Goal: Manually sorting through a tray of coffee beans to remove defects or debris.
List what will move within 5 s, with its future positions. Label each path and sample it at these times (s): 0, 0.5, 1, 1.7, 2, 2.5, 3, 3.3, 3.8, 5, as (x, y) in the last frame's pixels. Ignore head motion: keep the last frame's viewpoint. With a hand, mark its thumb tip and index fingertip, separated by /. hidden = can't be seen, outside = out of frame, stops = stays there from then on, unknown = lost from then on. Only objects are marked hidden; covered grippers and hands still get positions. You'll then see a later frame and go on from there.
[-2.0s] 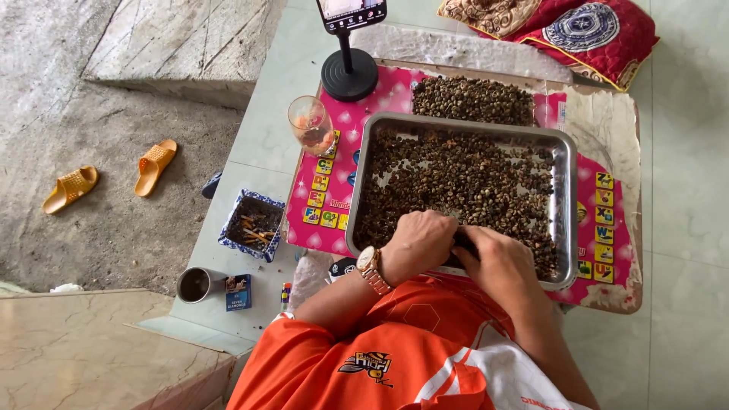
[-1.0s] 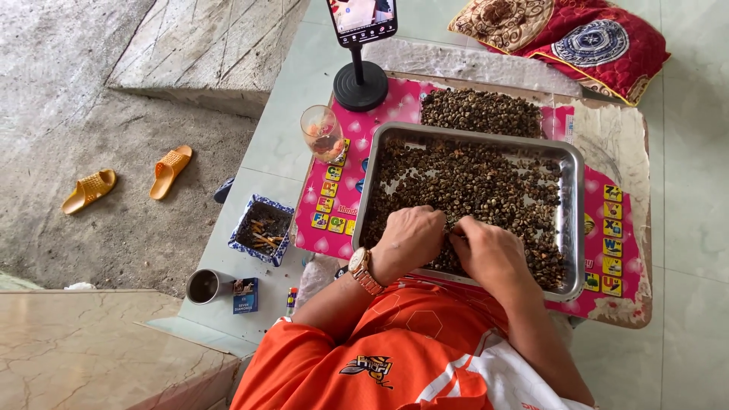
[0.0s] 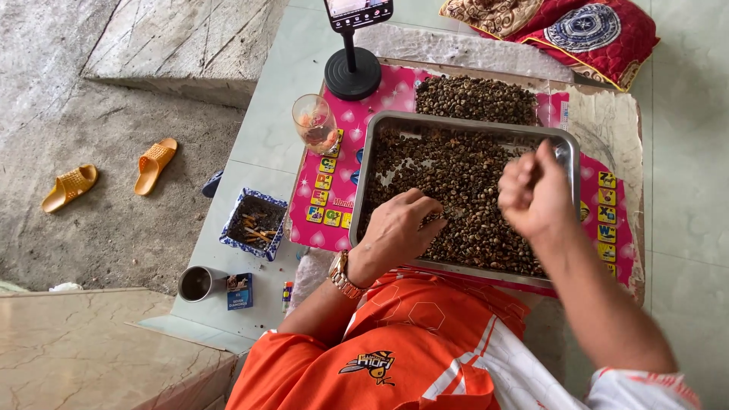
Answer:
left hand: (445, 223)/(441, 211) (434, 227)/(429, 215) (440, 235)/(440, 228) (439, 187)/(450, 194) (443, 217)/(446, 208) (431, 223)/(431, 222) (456, 197)/(454, 205) (441, 236)/(453, 224) (442, 225)/(433, 225) (457, 208)/(453, 204)
right hand: (546, 142)/(529, 167) (504, 76)/(500, 90) (459, 237)/(461, 226) (488, 199)/(479, 198) (457, 210)/(459, 207) (454, 236)/(456, 230) (507, 212)/(498, 214) (476, 210)/(481, 237) (449, 234)/(449, 232) (431, 237)/(440, 240)

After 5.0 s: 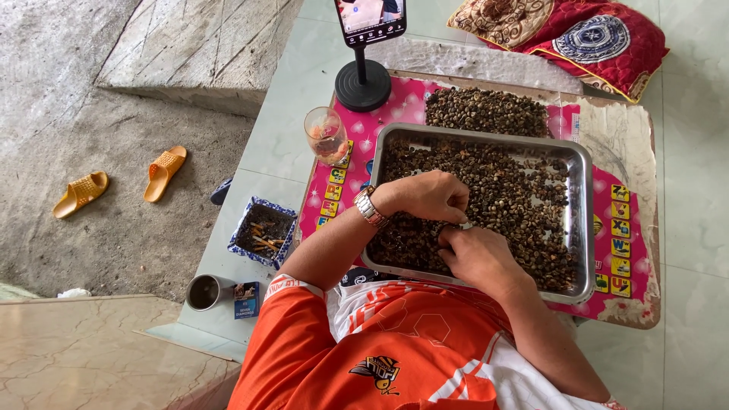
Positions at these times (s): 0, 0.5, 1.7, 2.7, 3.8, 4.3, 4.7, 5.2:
left hand: (467, 221)/(462, 217) (453, 240)/(454, 232) (510, 203)/(514, 201) (406, 220)/(404, 217) (362, 200)/(361, 204) (337, 183)/(339, 199) (342, 175)/(346, 189) (353, 175)/(358, 188)
right hand: (440, 250)/(449, 253) (495, 234)/(486, 235) (525, 160)/(508, 172) (580, 366)/(562, 358) (593, 314)/(576, 312) (684, 263)/(674, 253) unknown

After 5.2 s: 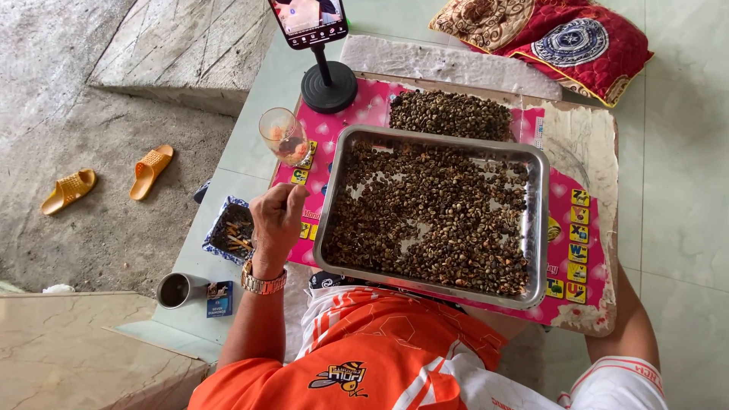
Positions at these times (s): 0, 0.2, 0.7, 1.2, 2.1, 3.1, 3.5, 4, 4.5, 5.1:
handful of coffee beans: hidden hidden hidden hidden hidden (429, 239) (433, 240) (437, 236) (441, 231) (443, 231)
left hand: (299, 184)/(308, 196) (303, 187)/(313, 198) (304, 188)/(316, 197) (318, 191)/(321, 204) (385, 269)/(376, 247) (407, 258)/(410, 255) (392, 249)/(394, 248) (408, 257)/(413, 255) (373, 232)/(386, 231) (406, 255)/(401, 254)
right hand: (652, 173)/(648, 170) (624, 155)/(622, 152) (545, 142)/(547, 144) (482, 143)/(487, 148) unknown

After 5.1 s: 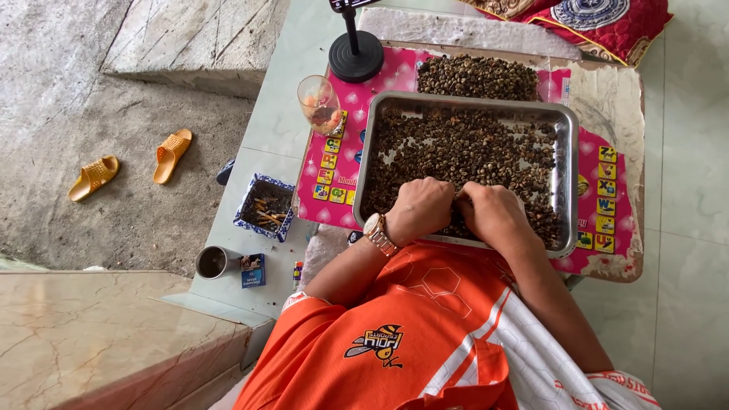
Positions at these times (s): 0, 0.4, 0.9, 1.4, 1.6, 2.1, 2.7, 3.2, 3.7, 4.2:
left hand: (447, 204)/(441, 204) (432, 167)/(435, 170) (443, 194)/(439, 185) (441, 197)/(437, 199) (433, 179)/(435, 185) (441, 202)/(434, 200) (438, 186)/(438, 195) (439, 210)/(435, 205) (432, 182)/(435, 189) (437, 208)/(430, 200)
right hand: (459, 203)/(460, 203) (494, 173)/(489, 177) (456, 198)/(470, 184) (456, 203)/(458, 202) (468, 189)/(466, 190) (461, 196)/(466, 193) (464, 187)/(463, 193) (466, 196)/(467, 195) (453, 199)/(456, 202) (473, 178)/(475, 180)

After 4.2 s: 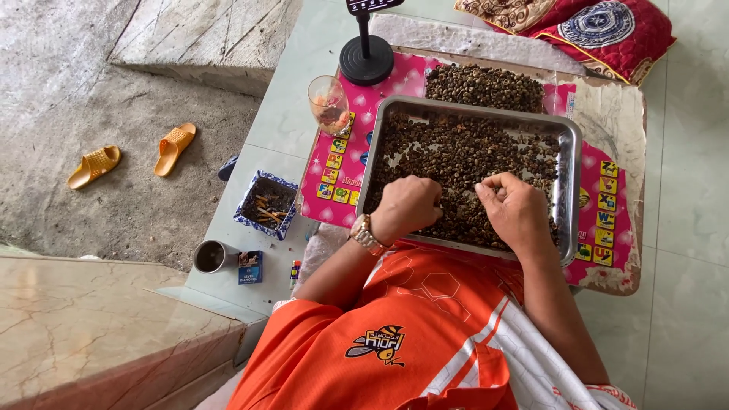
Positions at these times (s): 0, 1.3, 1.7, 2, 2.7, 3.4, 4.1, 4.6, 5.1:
left hand: (440, 213)/(434, 205) (438, 169)/(439, 179) (439, 207)/(433, 200) (440, 213)/(435, 212) (434, 186)/(415, 195) (476, 23)/(468, 44) (442, 201)/(433, 191) (434, 209)/(430, 210) (419, 184)/(425, 187)
right hand: (478, 185)/(480, 187) (509, 176)/(505, 178) (454, 210)/(460, 205) (456, 218)/(452, 216) (553, 73)/(558, 74) (509, 110)/(510, 109) (461, 221)/(467, 201) (475, 209)/(473, 207) (450, 220)/(453, 204)

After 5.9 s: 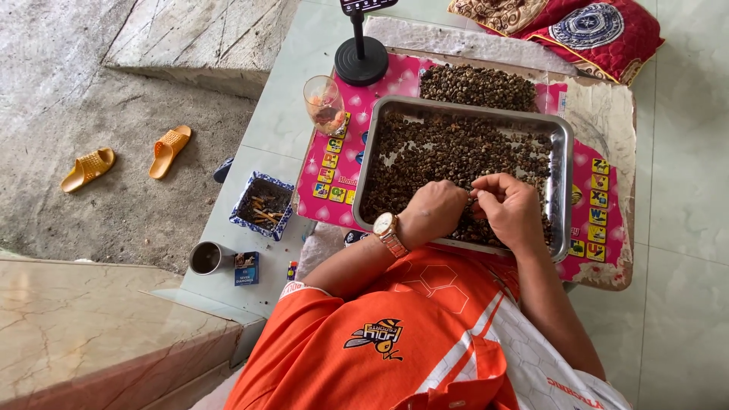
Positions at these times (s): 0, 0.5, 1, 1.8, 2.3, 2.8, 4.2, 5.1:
left hand: (448, 208)/(453, 210) (426, 190)/(434, 183) (427, 175)/(432, 161) (439, 213)/(435, 213) (425, 194)/(423, 193) (440, 211)/(435, 213) (461, 35)/(472, 61) (436, 205)/(433, 203)
right hand: (479, 192)/(474, 187) (449, 214)/(451, 201) (449, 206)/(453, 205) (463, 202)/(464, 206) (469, 192)/(463, 190) (455, 215)/(456, 211) (574, 29)/(533, 54) (449, 215)/(460, 208)

